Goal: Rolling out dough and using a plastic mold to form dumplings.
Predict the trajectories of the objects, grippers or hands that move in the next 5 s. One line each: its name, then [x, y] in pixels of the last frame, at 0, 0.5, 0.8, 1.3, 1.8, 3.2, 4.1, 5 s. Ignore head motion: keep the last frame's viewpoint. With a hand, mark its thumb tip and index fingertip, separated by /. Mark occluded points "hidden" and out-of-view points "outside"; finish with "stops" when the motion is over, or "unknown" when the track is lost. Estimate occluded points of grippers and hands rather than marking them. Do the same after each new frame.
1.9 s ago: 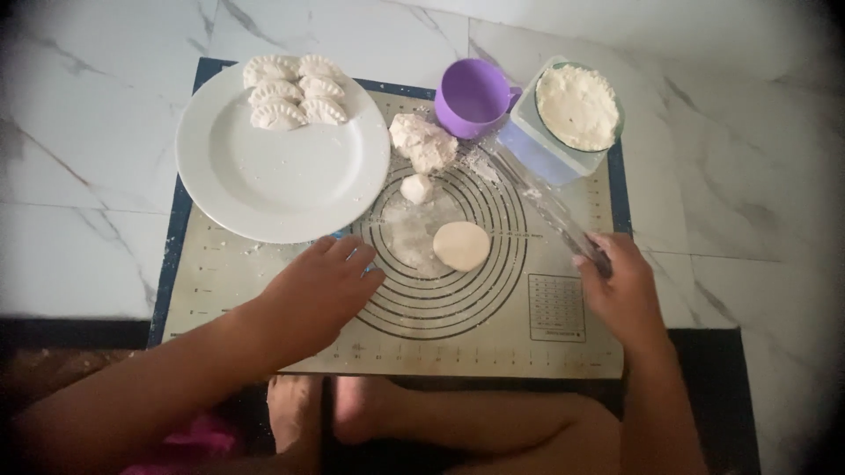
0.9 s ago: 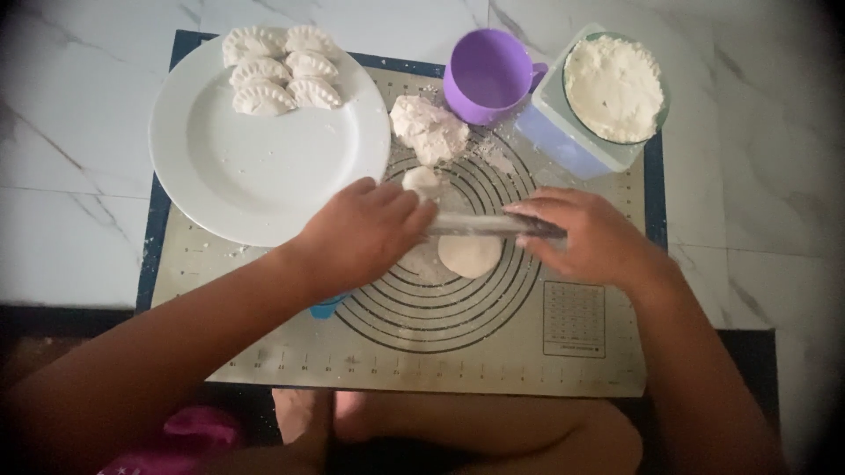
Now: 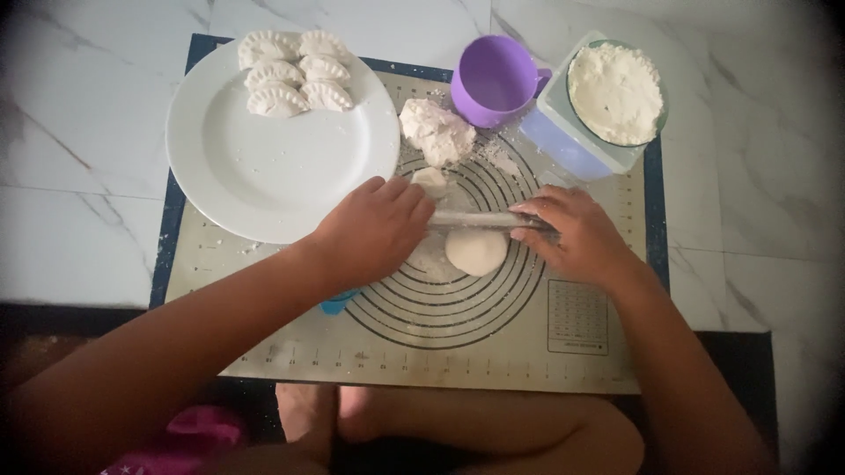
metal rolling pin: [469, 219] [469, 221] [470, 226] [472, 234] [472, 245] [464, 284] [417, 153] [441, 118]
left hand: [421, 225]/[418, 211] [419, 227]/[424, 203] [423, 234]/[439, 196] [424, 254]/[442, 209] [433, 287]/[448, 232] [431, 354]/[454, 295] [471, 162]/[482, 146] [443, 155]/[467, 152]
right hand: [513, 232]/[518, 209] [512, 234]/[519, 205] [517, 225]/[505, 191] [515, 243]/[508, 204] [515, 267]/[515, 221] [533, 305]/[535, 270] [500, 178]/[504, 155] [518, 164]/[522, 145]

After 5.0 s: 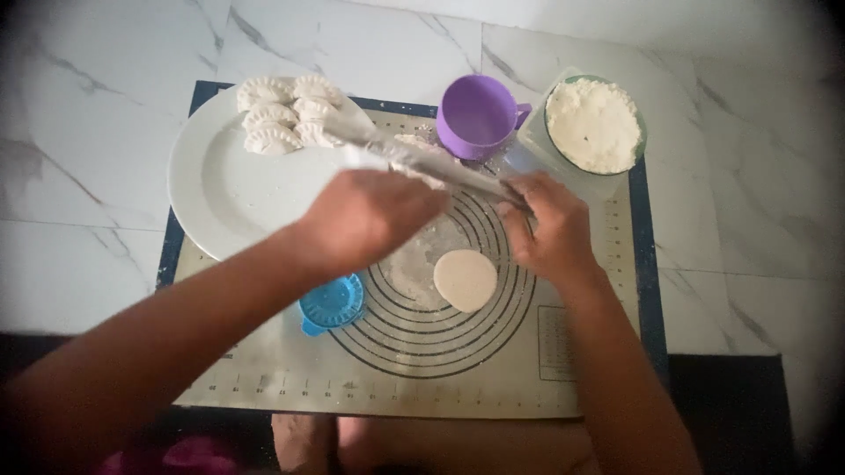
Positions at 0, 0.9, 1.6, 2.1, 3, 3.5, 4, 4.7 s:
metal rolling pin: [426, 162] [437, 156] [441, 169] [473, 257] [468, 268] [467, 286] [457, 304] [451, 270]
left hand: [426, 198]/[447, 196] [424, 216]/[418, 200] [427, 240]/[418, 225] [432, 263]/[429, 242] [431, 293]/[448, 247] [422, 329]/[447, 274] [419, 373]/[444, 325] [444, 302]/[470, 242]
right hand: [500, 203]/[502, 186] [502, 197]/[509, 179] [507, 201]/[511, 181] [529, 265]/[531, 248] [517, 287]/[506, 244] [516, 323]/[508, 272] [520, 351]/[511, 305] [528, 282]/[530, 259]

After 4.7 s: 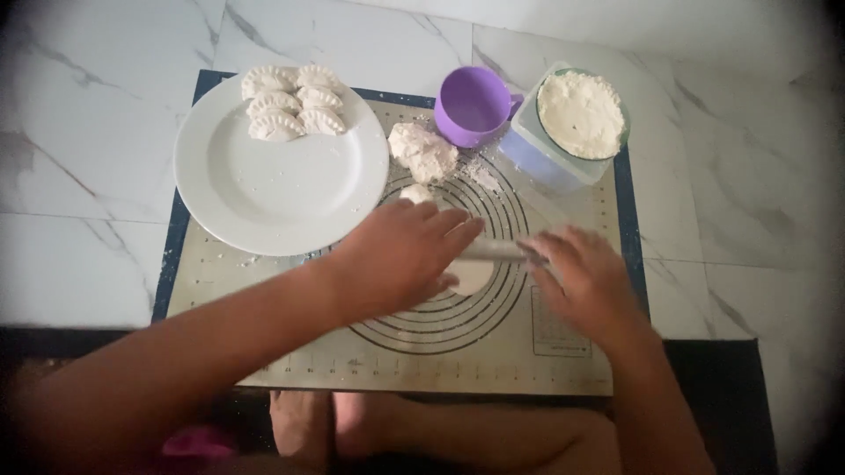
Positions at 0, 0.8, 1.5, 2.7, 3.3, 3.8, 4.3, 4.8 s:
metal rolling pin: [456, 248] [439, 175] [436, 178] [452, 160] [452, 155] [458, 141] [500, 157] [491, 229]
left hand: [450, 276]/[475, 219] [467, 185]/[465, 174] [462, 188]/[471, 173] [453, 171]/[471, 148] [471, 148]/[471, 152] [432, 202]/[444, 198] [421, 187]/[434, 170] [441, 223]/[444, 174]
right hand: [528, 260]/[529, 238] [500, 205]/[505, 187] [497, 201]/[501, 181] [507, 189]/[512, 172] [508, 186]/[511, 173] [515, 180]/[522, 166] [554, 194]/[562, 179] [548, 243]/[547, 226]

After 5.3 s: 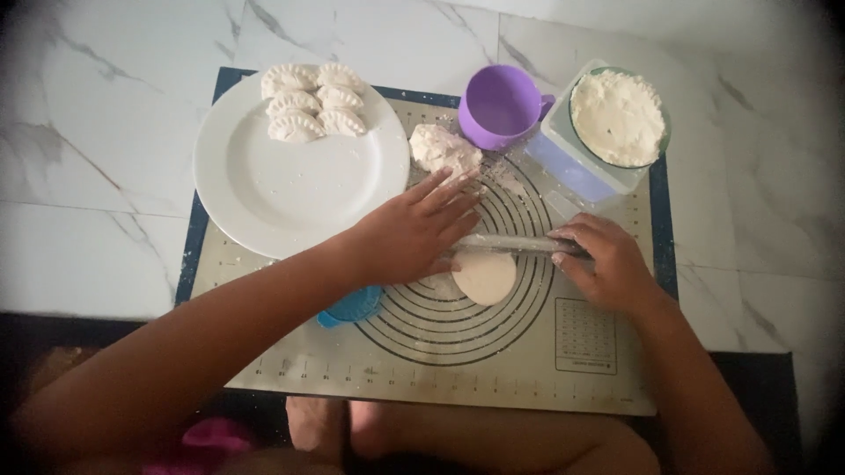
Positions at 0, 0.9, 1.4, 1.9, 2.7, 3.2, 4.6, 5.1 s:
metal rolling pin: [494, 243] [488, 272] [487, 289] [485, 290] [474, 185] [474, 177] [466, 187] [468, 190]
left hand: [456, 268]/[475, 214] [445, 318]/[470, 260] [434, 354]/[472, 298] [432, 365]/[474, 315] [478, 219]/[489, 156] [482, 189]/[474, 181] [461, 156]/[459, 142] [459, 148]/[461, 142]
right hand: [551, 254]/[552, 236] [537, 308]/[537, 257] [537, 340]/[536, 284] [545, 330]/[545, 291] [536, 209]/[541, 191] [531, 202]/[535, 191] [534, 208]/[538, 185] [531, 209]/[538, 184]

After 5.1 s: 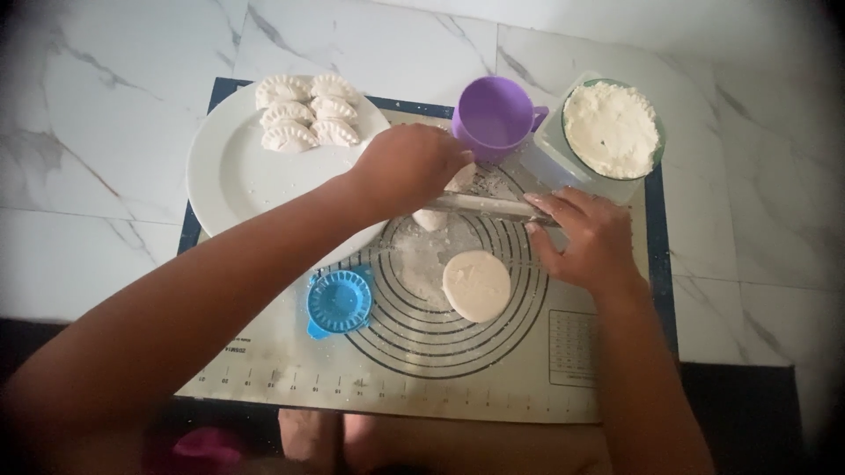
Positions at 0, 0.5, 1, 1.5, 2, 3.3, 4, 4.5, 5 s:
metal rolling pin: [465, 205] [465, 201] [472, 198] [469, 200] [475, 186] [495, 200] [523, 206] [591, 214] [593, 219]
left hand: [455, 163]/[457, 157] [448, 182]/[452, 166] [445, 201]/[442, 182] [469, 217]/[460, 182] [480, 209]/[447, 183] [527, 206]/[516, 209] [519, 204]/[512, 202] [519, 242]/[498, 242] [501, 201]/[497, 203]
right hand: [527, 223]/[535, 199] [532, 221]/[534, 199] [536, 220]/[538, 202] [530, 219]/[533, 201] [534, 212]/[538, 195] [549, 246]/[562, 235] [582, 263]/[607, 271] [654, 181]/[690, 207] [671, 239]/[685, 239]

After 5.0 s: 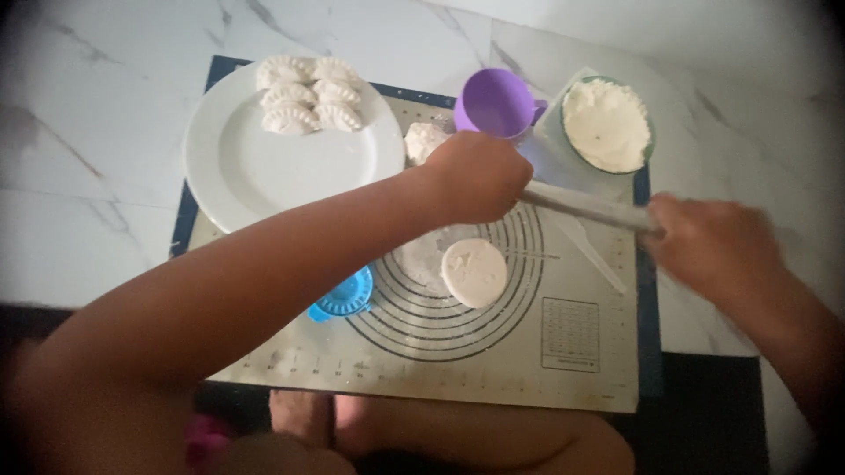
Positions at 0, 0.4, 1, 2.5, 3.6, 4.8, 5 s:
metal rolling pin: [588, 207] [603, 203] [593, 212] [563, 238] [564, 240] [550, 244] [539, 236]
left hand: [501, 188]/[496, 190] [496, 228]/[473, 220] [473, 164]/[464, 168] [425, 84]/[430, 148] [462, 108]/[482, 107] [477, 133]/[475, 137] [430, 85]/[476, 114]
right hand: [659, 228]/[673, 229] [675, 174]/[712, 207] [637, 279]/[652, 291] [605, 306]/[618, 324] [608, 308]/[621, 323] [598, 307]/[607, 312] [577, 296]/[597, 310]

